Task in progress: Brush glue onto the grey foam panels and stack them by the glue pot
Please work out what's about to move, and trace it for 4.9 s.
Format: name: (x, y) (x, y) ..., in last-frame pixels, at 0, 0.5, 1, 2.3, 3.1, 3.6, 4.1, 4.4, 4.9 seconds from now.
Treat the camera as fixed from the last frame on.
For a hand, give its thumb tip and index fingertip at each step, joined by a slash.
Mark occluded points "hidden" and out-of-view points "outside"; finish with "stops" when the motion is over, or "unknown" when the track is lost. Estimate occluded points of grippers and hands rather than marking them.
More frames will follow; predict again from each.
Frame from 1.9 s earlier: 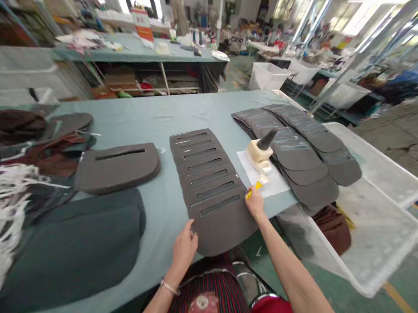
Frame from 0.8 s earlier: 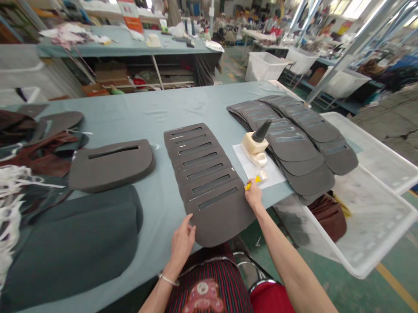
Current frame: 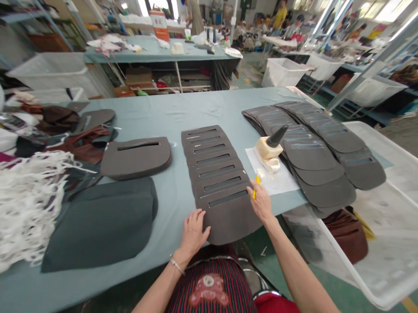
yellow-handled glue brush: (257, 183) (237, 195) (245, 191) (243, 185) (208, 190) (246, 175) (212, 186) (220, 174) (242, 167)
left hand: (206, 226)/(206, 212) (207, 226)/(206, 214) (206, 226)/(205, 214) (204, 218)/(204, 207) (200, 208)/(200, 199) (201, 207)/(201, 198) (201, 208)/(200, 198) (199, 201)/(199, 193) (200, 198)/(199, 189)
right hand: (249, 188)/(251, 181) (238, 194)/(235, 196) (241, 191)/(238, 193) (241, 185)/(241, 186) (215, 188)/(213, 187) (245, 176)/(243, 177) (215, 186)/(213, 186) (221, 174)/(220, 175) (245, 166)/(244, 166)

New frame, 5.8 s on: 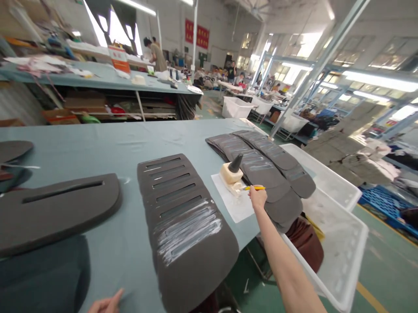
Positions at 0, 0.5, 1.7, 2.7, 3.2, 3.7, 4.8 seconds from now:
yellow-handled glue brush: (251, 188) (248, 194) (192, 193) (177, 186) (192, 181) (177, 181) (169, 183)
right hand: (252, 186)/(251, 187) (246, 192)/(248, 192) (189, 196)/(189, 196) (178, 187)/(178, 187) (190, 180)/(191, 182) (172, 182)/(173, 184) (170, 184)/(168, 185)

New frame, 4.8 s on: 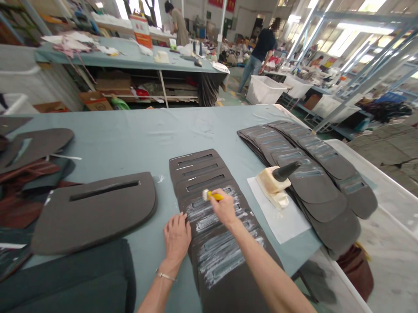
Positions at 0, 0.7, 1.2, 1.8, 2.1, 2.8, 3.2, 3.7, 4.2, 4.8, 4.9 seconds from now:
yellow-handled glue brush: (213, 196) (270, 194) (300, 203) (238, 192) (191, 187) (211, 173) (229, 174) (191, 192) (234, 177) (236, 179) (230, 181)
right hand: (214, 198)/(211, 197) (271, 194)/(269, 194) (302, 202)/(299, 203) (239, 192)/(239, 191) (193, 185)/(193, 185) (209, 175)/(208, 176) (226, 173)/(225, 173) (194, 190)/(193, 190) (231, 178)/(230, 178) (236, 179)/(234, 179) (227, 182)/(226, 182)

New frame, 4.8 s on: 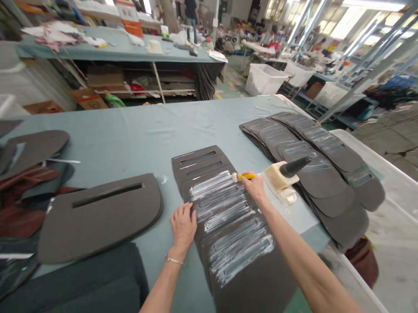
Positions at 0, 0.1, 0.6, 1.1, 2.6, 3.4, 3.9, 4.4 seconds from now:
yellow-handled glue brush: (243, 177) (238, 179) (209, 190) (224, 193) (214, 215) (226, 232) (262, 216) (269, 214)
left hand: (192, 211)/(193, 204) (190, 212)/(190, 205) (194, 219)/(196, 210) (194, 220)/(193, 212) (202, 239)/(203, 230) (207, 263)/(211, 251) (210, 262)/(212, 250) (212, 263)/(213, 251)
right hand: (243, 177)/(241, 176) (235, 181)/(234, 181) (207, 193)/(203, 192) (228, 194)/(225, 192) (217, 216)/(213, 216) (229, 233)/(225, 233) (258, 219)/(255, 219) (265, 218)/(261, 217)

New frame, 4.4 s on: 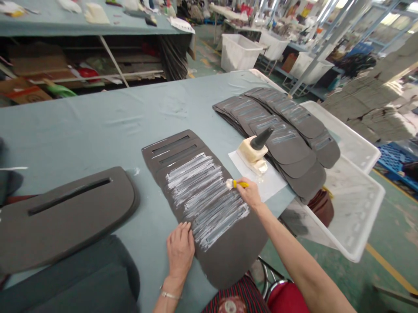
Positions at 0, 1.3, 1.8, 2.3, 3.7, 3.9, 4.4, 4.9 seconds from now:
yellow-handled glue brush: (238, 184) (229, 180) (183, 188) (201, 165) (201, 225) (204, 223) (239, 200) (217, 226)
left hand: (190, 235)/(191, 225) (183, 223)/(185, 216) (176, 203)/(175, 196) (165, 193)/(166, 190) (194, 247)/(193, 236) (195, 248)/(193, 237) (194, 250)/(191, 239) (202, 265)/(204, 250)
right hand: (234, 189)/(231, 189) (229, 183)/(226, 183) (187, 187)/(183, 186) (202, 166)/(199, 167) (206, 227)/(202, 227) (206, 228)/(202, 228) (239, 203)/(236, 203) (214, 234)/(211, 235)

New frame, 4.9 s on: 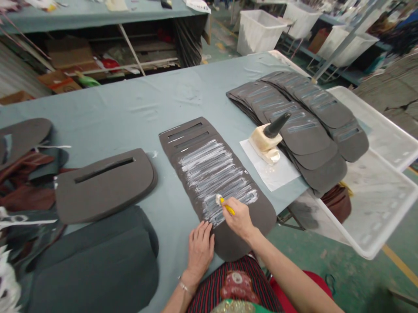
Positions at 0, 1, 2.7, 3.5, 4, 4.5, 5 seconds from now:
yellow-handled glue brush: (225, 204) (264, 198) (276, 157) (196, 130) (198, 127) (170, 124) (190, 115)
right hand: (223, 211)/(219, 212) (264, 201)/(260, 201) (273, 155)/(273, 157) (195, 128)/(195, 130) (195, 129)/(194, 130) (171, 122)/(170, 125) (190, 114)/(190, 116)

